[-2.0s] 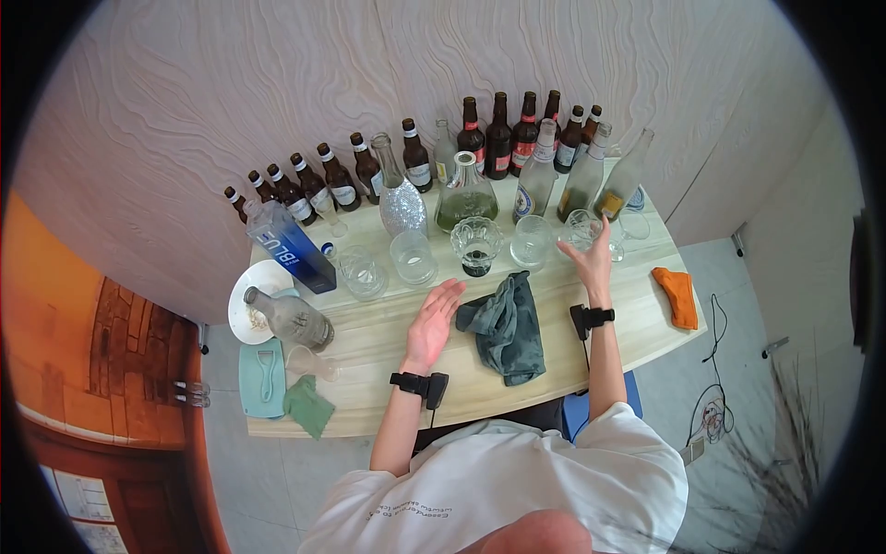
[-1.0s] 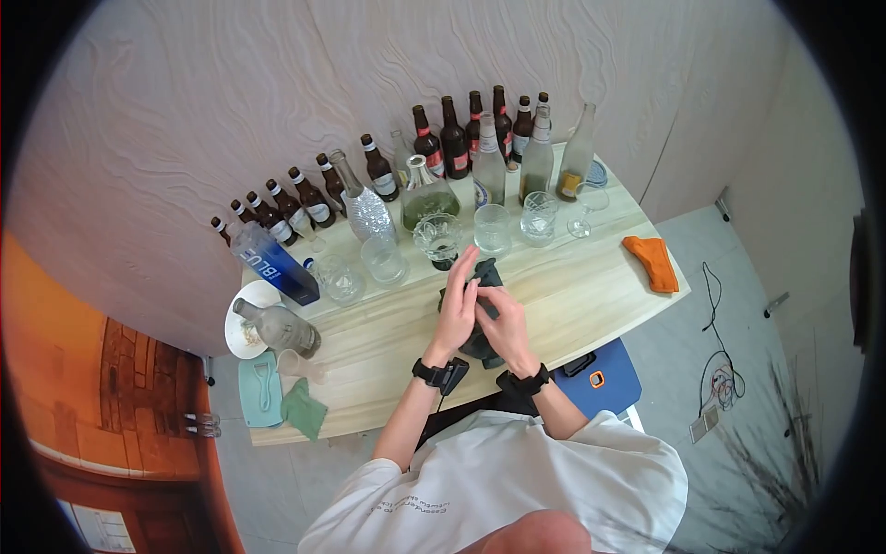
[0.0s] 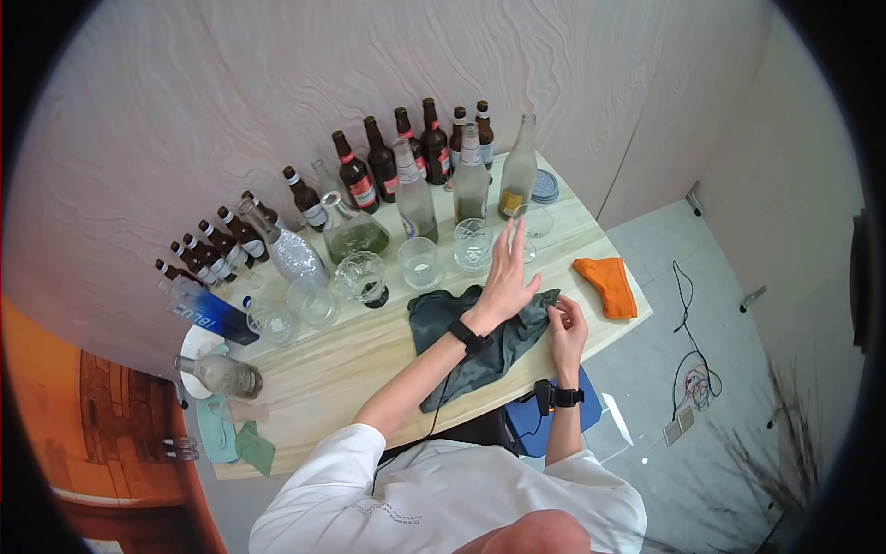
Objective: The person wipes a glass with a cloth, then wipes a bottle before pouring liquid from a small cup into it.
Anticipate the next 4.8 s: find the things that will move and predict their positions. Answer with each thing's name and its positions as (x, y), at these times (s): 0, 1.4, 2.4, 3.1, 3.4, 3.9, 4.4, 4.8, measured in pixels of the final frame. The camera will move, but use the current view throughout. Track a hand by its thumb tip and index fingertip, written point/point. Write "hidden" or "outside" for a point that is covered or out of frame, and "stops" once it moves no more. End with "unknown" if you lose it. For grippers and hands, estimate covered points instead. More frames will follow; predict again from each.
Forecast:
dark green cloth: (478, 343) (466, 341) (419, 351) (419, 346) (413, 352) (416, 346) stops
clear stemmed martini glass: (533, 229) (361, 313) (336, 357) stops
left hand: (537, 275)/(519, 216) (385, 337)/(343, 273) (356, 368)/(307, 325) (361, 360)/(326, 325) (362, 362)/(326, 327) (358, 367)/(325, 323) (359, 361)/(321, 317) (360, 361)/(312, 314)
right hand: (551, 309)/(557, 297) (532, 309)/(536, 301) (372, 348)/(373, 337) (370, 359)/(370, 347) (363, 336)/(360, 323) (362, 342)/(358, 331) (357, 341)/(353, 331) (359, 350)/(353, 341)

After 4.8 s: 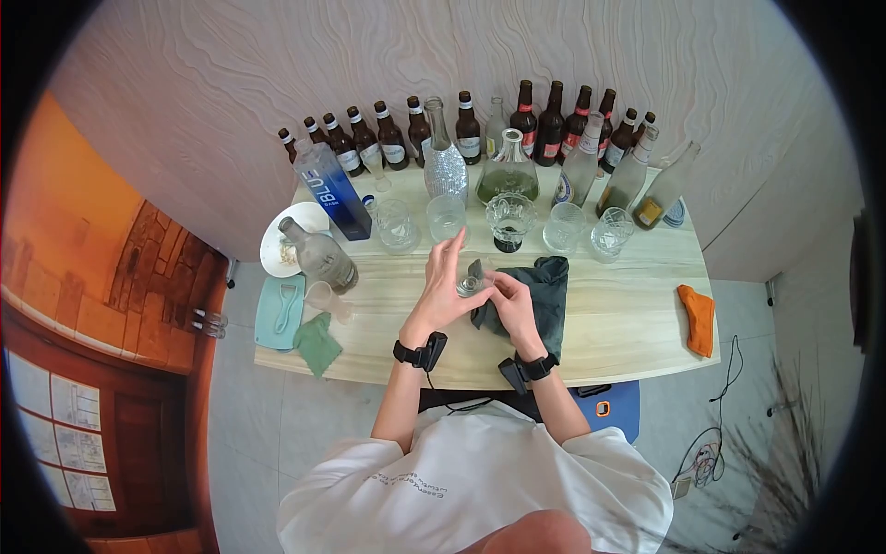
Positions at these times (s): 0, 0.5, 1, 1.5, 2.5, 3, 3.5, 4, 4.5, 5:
dark green cloth: (539, 296) (538, 297) (539, 297) (538, 297) (539, 296) (540, 295) (541, 296) (530, 299) (519, 299) (522, 305)
left hand: (490, 292)/(464, 230) (487, 301)/(464, 233) (485, 306)/(467, 236) (480, 308)/(456, 234) (485, 304)/(458, 249) (483, 311)/(456, 248) (486, 310)/(466, 255) (494, 306)/(457, 242) (494, 303)/(465, 244) (492, 300)/(469, 251)
right hand: (484, 284)/(480, 273) (483, 281)/(477, 272) (498, 271)/(495, 259) (494, 275)/(490, 265) (503, 274)/(499, 262) (492, 288)/(487, 278) (495, 282)/(490, 271) (505, 271)/(501, 261) (517, 258)/(515, 248) (475, 282)/(472, 277)

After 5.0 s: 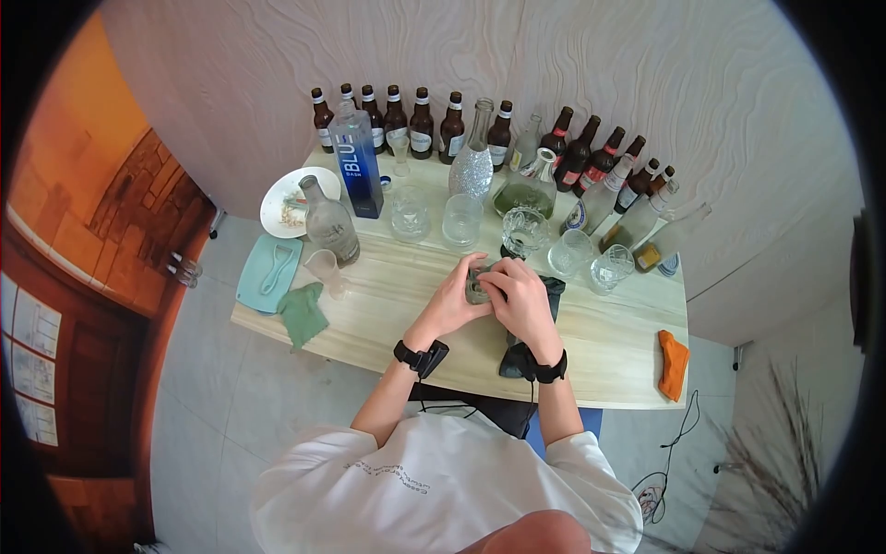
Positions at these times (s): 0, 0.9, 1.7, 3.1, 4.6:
dark green cloth: (529, 316) (513, 323) (512, 327) (510, 325) (511, 320)
right hand: (488, 285)/(486, 279) (499, 295)/(497, 291) (500, 267)/(502, 265) (506, 283)/(506, 283) (518, 284)/(516, 282)

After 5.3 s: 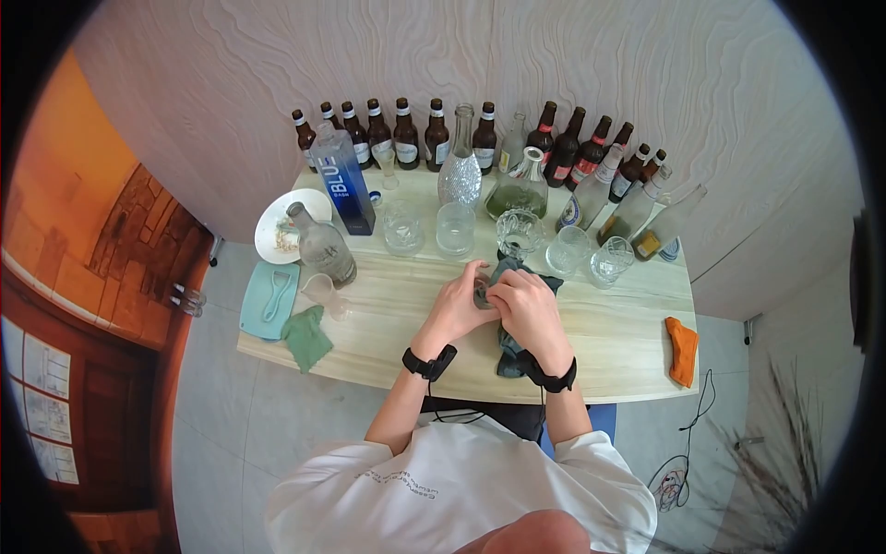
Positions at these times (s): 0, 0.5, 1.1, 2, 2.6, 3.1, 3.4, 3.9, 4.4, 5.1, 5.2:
dark green cloth: (515, 327) (538, 304) (510, 329) (541, 304) (511, 331) (512, 332) (512, 330) (513, 328) (539, 300) (535, 299) (513, 323)
right hand: (498, 298)/(497, 298) (484, 287)/(482, 284) (498, 272)/(499, 269) (486, 289)/(484, 284) (506, 275)/(507, 272) (510, 296)/(511, 292) (498, 273)/(499, 269) (511, 289)/(511, 284) (485, 293)/(485, 288) (490, 297)/(491, 292) (501, 300)/(503, 295)

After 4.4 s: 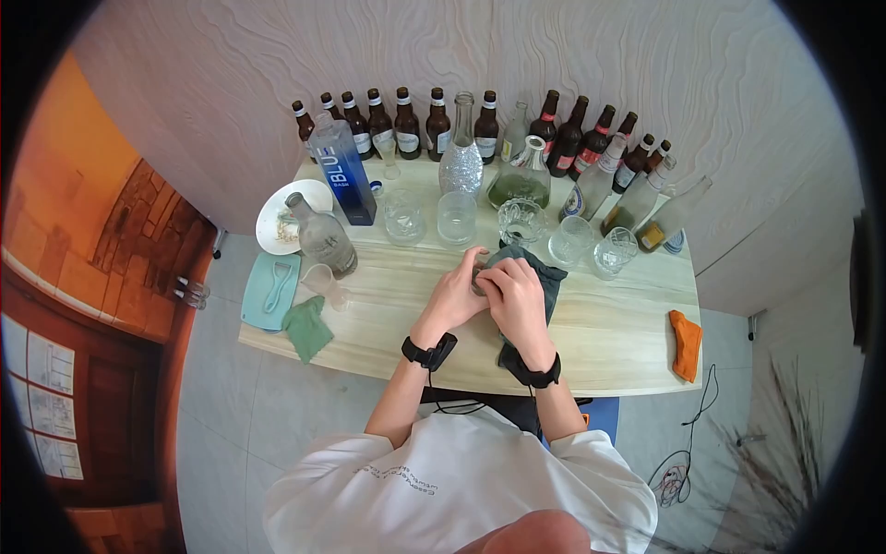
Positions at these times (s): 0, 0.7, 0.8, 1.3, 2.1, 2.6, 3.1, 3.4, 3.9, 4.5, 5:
dark green cloth: (540, 291) (536, 290) (513, 314) (519, 309) (521, 309) (525, 302) (519, 302) (541, 297) (541, 295) (517, 297) (521, 298)
left hand: (498, 295)/(484, 249) (502, 299)/(485, 252) (502, 300)/(485, 250) (493, 302)/(466, 236) (490, 287)/(482, 261) (485, 279)/(490, 258) (488, 285)/(489, 259) (479, 278)/(484, 261) (488, 277)/(487, 247) (497, 284)/(496, 252) (492, 285)/(493, 259)
right hand: (485, 282)/(485, 278) (491, 287)/(491, 282) (501, 290)/(504, 285) (530, 264)/(531, 262) (527, 262)/(526, 259) (524, 270)/(525, 264) (516, 278)/(518, 273) (497, 287)/(500, 282) (501, 282)/(502, 276) (536, 266)/(533, 264) (540, 269)/(536, 268)

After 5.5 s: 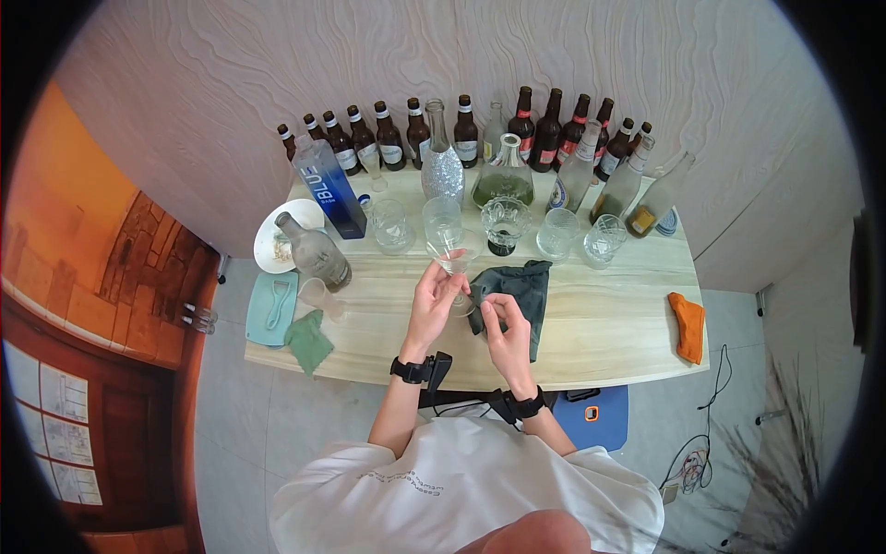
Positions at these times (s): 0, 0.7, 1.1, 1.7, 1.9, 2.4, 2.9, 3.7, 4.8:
left hand: (460, 273)/(461, 249) (471, 282)/(475, 255) (454, 272)/(465, 252) (479, 285)/(461, 254) (473, 286)/(461, 266) (464, 285)/(458, 265) (473, 282)/(470, 263) (471, 276)/(472, 260) (463, 273)/(464, 266)
right hand: (484, 304)/(486, 301) (470, 308)/(474, 301) (464, 327)/(468, 301) (485, 315)/(478, 300) (488, 310)/(483, 296) (491, 308)/(486, 294) (489, 309)/(486, 295) (489, 312)/(487, 298) (493, 294)/(487, 281)

